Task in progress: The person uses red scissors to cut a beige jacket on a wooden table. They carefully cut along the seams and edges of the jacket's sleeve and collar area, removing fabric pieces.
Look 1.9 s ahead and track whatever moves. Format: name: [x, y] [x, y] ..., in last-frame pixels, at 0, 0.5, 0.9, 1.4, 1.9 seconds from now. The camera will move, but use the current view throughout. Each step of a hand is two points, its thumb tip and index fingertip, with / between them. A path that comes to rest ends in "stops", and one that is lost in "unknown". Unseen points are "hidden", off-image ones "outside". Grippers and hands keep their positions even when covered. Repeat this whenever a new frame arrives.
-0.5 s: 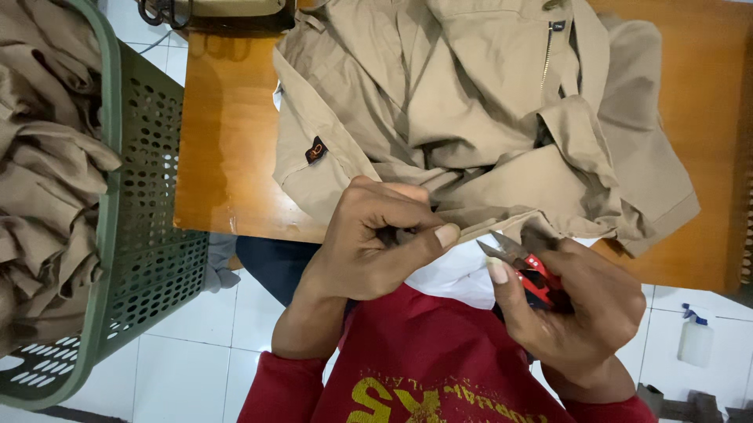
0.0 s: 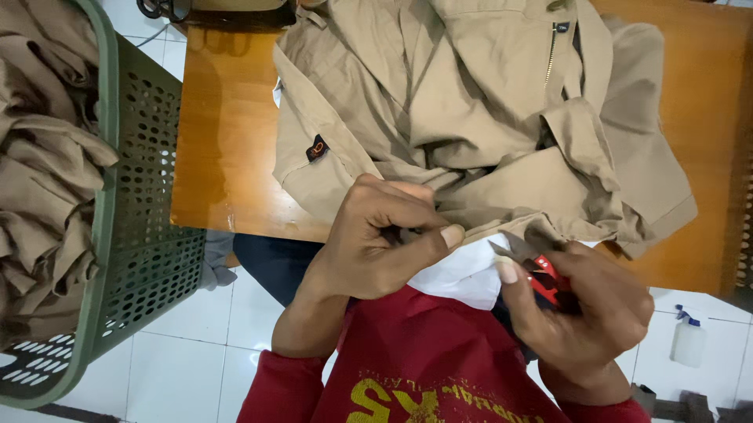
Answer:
red thread snips: [538, 271] [550, 266] [551, 265] [559, 278] [561, 247]
right hand: [506, 261]/[540, 269] [517, 253]/[554, 272] [517, 251]/[554, 274] [508, 275]/[559, 239] [504, 232]/[517, 228]

